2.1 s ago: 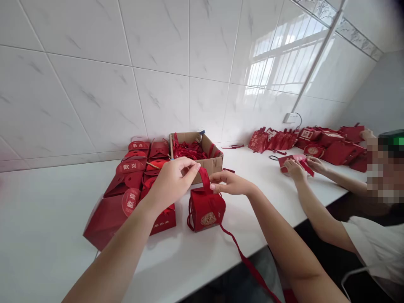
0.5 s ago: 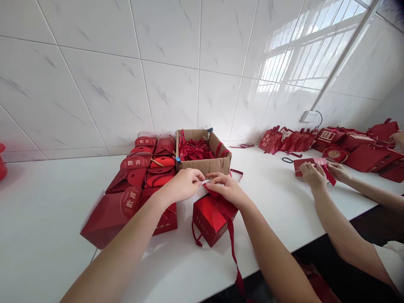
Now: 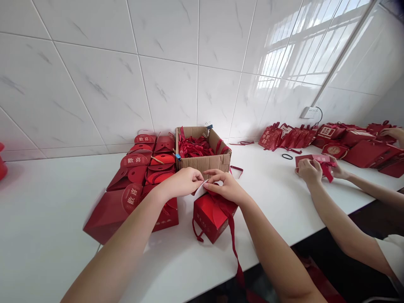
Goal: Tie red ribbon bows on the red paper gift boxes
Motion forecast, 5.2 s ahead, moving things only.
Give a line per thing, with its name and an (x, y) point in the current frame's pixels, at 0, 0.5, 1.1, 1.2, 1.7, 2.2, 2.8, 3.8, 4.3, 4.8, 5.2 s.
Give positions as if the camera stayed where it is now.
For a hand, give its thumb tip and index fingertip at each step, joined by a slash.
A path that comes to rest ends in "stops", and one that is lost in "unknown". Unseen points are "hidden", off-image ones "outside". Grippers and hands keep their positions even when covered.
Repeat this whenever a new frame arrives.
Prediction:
red satin ribbon: (229, 215) (213, 196) (214, 201) (214, 201) (220, 197) (214, 168) (215, 155) (218, 138) (217, 161) (214, 158) (213, 151)
left hand: (205, 182)/(204, 187) (192, 156)/(189, 160) (151, 143)/(152, 141) (146, 142)/(147, 141) (157, 135)/(157, 132) (197, 123)/(200, 122) (219, 134)/(218, 131) (216, 140)/(216, 150) (216, 152)/(206, 158) (207, 153)/(211, 148) (210, 154)/(207, 139)

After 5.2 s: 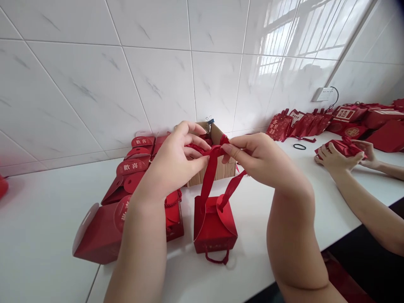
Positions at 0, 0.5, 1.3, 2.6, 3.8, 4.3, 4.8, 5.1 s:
small red paper gift box: (215, 225) (215, 225) (212, 220) (211, 222) (219, 213) (210, 221) (210, 220) (220, 226)
red satin ribbon: (215, 155) (218, 150) (220, 148) (215, 181) (223, 197) (214, 203) (216, 202) (230, 207)
left hand: (211, 159)/(207, 140) (211, 144)/(212, 144) (195, 143)/(195, 144) (155, 162)/(157, 166) unknown
right hand: (222, 147)/(229, 168) (227, 133)/(220, 151) (240, 126)/(228, 138) (288, 195)/(276, 196) (307, 240)/(308, 249) (303, 237)/(306, 250) (309, 239)/(312, 249) (355, 250)/(355, 261)

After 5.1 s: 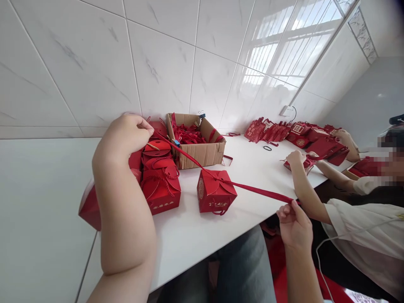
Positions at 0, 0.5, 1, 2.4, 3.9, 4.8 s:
small red paper gift box: (215, 192) (227, 196) (230, 196) (230, 196) (234, 203) (231, 203)
red satin ribbon: (221, 181) (226, 186) (226, 186) (228, 185) (242, 181) (231, 183)
left hand: (152, 136)/(151, 136) (186, 139)/(185, 126) (227, 209)/(218, 186) (222, 184)/(211, 187) (241, 185)/(238, 178) (219, 189)/(213, 190)
right hand: (292, 203)/(291, 210) (305, 202)/(304, 196) (238, 208)/(232, 168) (237, 188)/(244, 199) (252, 183)/(243, 179) (232, 182)/(226, 182)

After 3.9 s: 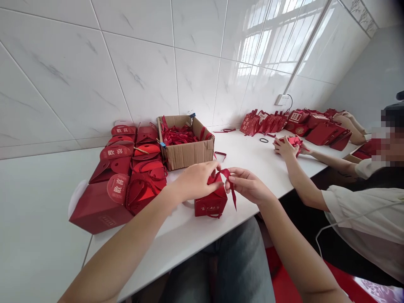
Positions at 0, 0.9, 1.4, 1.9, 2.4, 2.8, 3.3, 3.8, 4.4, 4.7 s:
red satin ribbon: (223, 177) (215, 179) (207, 178) (210, 178) (211, 179) (209, 178) (210, 178) (211, 180) (214, 183) (216, 184)
left hand: (221, 181)/(220, 174) (202, 187)/(197, 187) (204, 176)/(215, 174) (211, 166)/(204, 169) (209, 183)/(205, 178) (212, 181)/(208, 172) (207, 179)/(208, 175) (205, 182)/(204, 179) (208, 182)/(209, 184) (210, 183)/(209, 184)
right hand: (231, 178)/(223, 174) (215, 179)/(210, 179) (212, 183)/(206, 185) (209, 183)/(209, 192) (210, 181)/(211, 174) (210, 182)/(208, 181) (208, 181)/(207, 186) (210, 177)/(205, 182) (223, 185)/(217, 180) (226, 184)/(224, 175)

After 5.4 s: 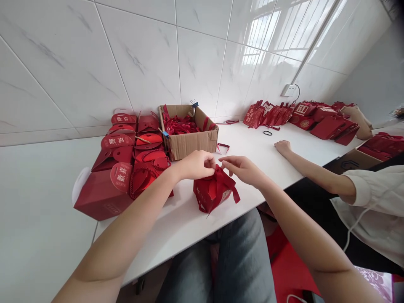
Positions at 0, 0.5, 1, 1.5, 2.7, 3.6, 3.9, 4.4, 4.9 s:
left hand: (214, 172)/(214, 172) (214, 171)/(213, 170) (214, 173)/(216, 171) (209, 168)/(214, 167) (213, 176)/(207, 177) (217, 171)/(199, 174) (222, 176)/(200, 174) (222, 180)/(200, 171) (222, 162)/(201, 167)
right hand: (222, 162)/(217, 164) (219, 169)/(223, 168) (226, 172)/(214, 177) (231, 175)/(217, 183) (224, 174)/(218, 172) unknown

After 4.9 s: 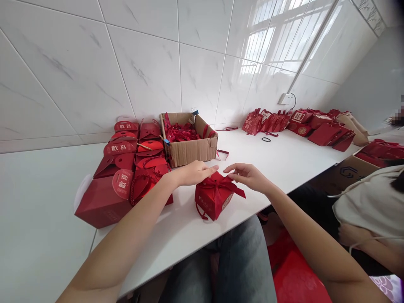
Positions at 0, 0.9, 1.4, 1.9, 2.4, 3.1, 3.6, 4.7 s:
small red paper gift box: (213, 196) (214, 199) (213, 199) (214, 198) (214, 198) (213, 200) (215, 206) (215, 201)
left hand: (222, 169)/(201, 173) (221, 175)/(204, 182) (215, 186)/(202, 186) (211, 185)/(199, 184) (217, 181)/(199, 185) (220, 182)/(199, 181) (224, 180)/(204, 184) (219, 186)/(201, 186)
right hand: (230, 175)/(225, 174) (226, 187)/(220, 178) (218, 189)/(218, 191) (223, 183)/(220, 182) (234, 182)/(232, 176) (231, 187)/(235, 186) (221, 184)/(240, 184) (218, 187)/(242, 189)

